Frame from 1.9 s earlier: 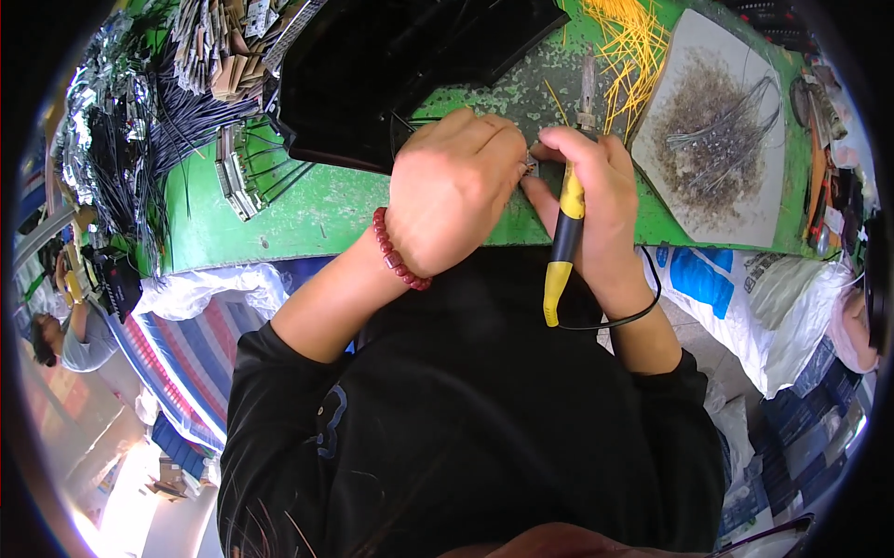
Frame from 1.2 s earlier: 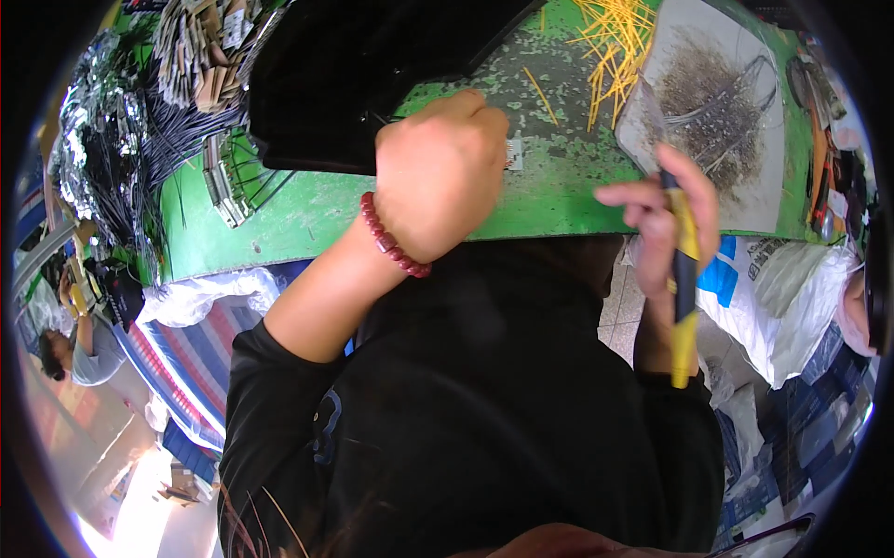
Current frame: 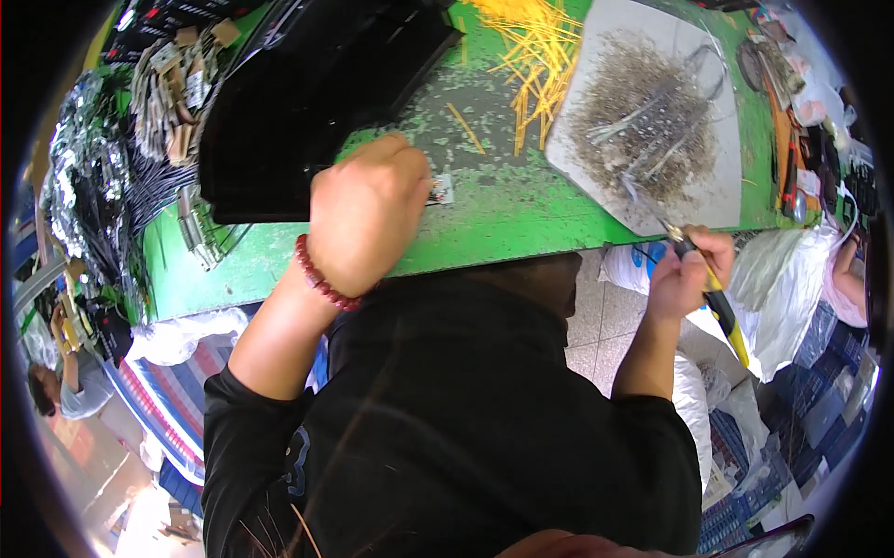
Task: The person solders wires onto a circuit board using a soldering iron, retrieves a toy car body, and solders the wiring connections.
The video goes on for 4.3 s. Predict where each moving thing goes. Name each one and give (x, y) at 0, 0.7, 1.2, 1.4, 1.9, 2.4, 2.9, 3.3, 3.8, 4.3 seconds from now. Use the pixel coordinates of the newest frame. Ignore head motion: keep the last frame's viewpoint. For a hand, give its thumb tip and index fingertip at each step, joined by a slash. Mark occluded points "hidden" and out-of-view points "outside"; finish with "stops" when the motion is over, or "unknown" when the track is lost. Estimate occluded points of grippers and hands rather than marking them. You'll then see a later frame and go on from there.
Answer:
yellow and black soldering iron: (703, 275) (580, 241) (572, 240) (585, 240) (583, 242) (581, 242) (584, 240) (568, 219) (529, 204) (527, 198)
left hand: (416, 178)/(416, 178) (431, 173)/(423, 181) stops
right hand: (690, 250)/(697, 236) (539, 230)/(555, 210) (531, 225)/(547, 205) (550, 226)/(567, 206) (542, 227)/(557, 207) (535, 225)/(551, 205) (541, 224)/(557, 205) (523, 210)/(540, 163) (480, 176)/(477, 145) (479, 171)/(478, 137)

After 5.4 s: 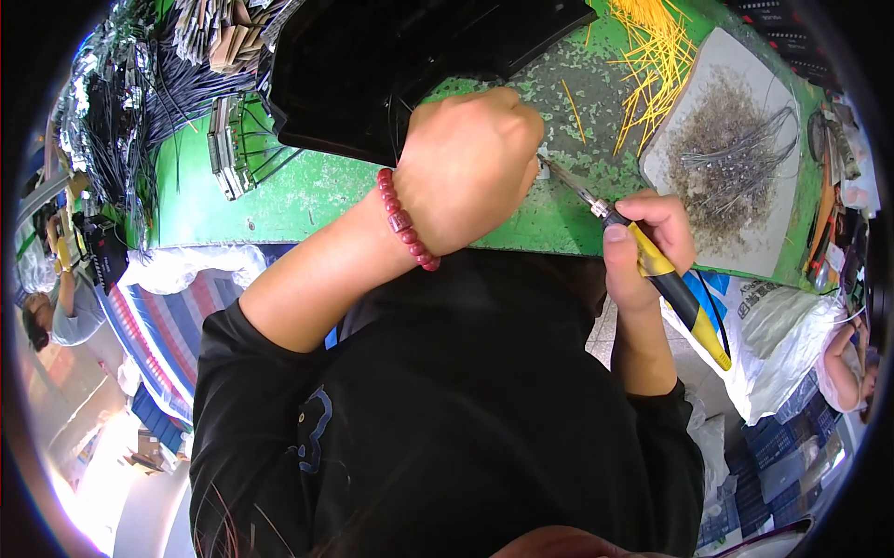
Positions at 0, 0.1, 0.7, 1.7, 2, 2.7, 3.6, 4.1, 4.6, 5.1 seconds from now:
yellow and black soldering iron: (648, 252) (649, 253) (651, 256) (653, 235) (626, 243) (587, 220) (608, 214) (641, 235) (650, 230) (645, 238)
small circuit board: (542, 167) (542, 167) (542, 167) (542, 167) (542, 167) (555, 153) (559, 146) stops
black wire: hidden hidden hidden hidden hidden hidden (533, 29) (533, 29) (527, 67) (531, 78)
left hand: (521, 142)/(508, 146) (522, 141)/(508, 146) (520, 143)/(510, 146) (518, 142)/(508, 145) (518, 137)/(508, 136) (528, 150)/(527, 139) (509, 162)/(520, 152) (541, 180)/(534, 176) (554, 202)/(542, 196) (555, 213)/(548, 210)
right hand: (605, 225)/(624, 208) (604, 224)/(623, 207) (608, 231)/(632, 218) (610, 200)/(652, 179) (584, 187)/(596, 162) (560, 177)/(566, 157) (563, 166)/(574, 141) (564, 199)/(624, 155) (566, 214)/(629, 155) (558, 231)/(606, 164)

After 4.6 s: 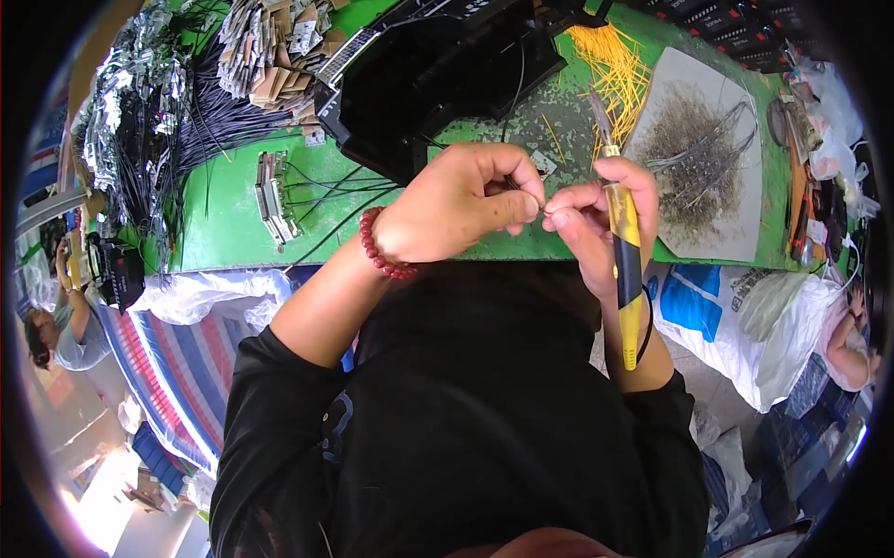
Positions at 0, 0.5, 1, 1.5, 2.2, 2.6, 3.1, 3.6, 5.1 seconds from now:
yellow and black soldering iron: (623, 220) (619, 227) (616, 225) (654, 233) (643, 256) (635, 258) (642, 258) (637, 257) (592, 224)
black wire: (514, 106) (517, 114) (514, 122) (535, 125) (530, 122) (530, 124) (531, 123) (533, 126) (507, 88)
left hand: (544, 208)/(534, 206) (545, 215)/(540, 215) (543, 222)/(534, 221) (528, 183)/(528, 181) (523, 176)/(525, 173) (526, 176)/(523, 177) (525, 174)/(523, 173) (526, 172)/(525, 172) (487, 182)/(510, 148)
right hand: (555, 219)/(597, 164) (550, 232)/(580, 173) (550, 228)/(576, 170) (638, 210)/(632, 163) (611, 243)/(627, 228) (598, 245)/(620, 229) (610, 246)/(629, 231) (602, 246)/(622, 229) (530, 181)/(557, 162)

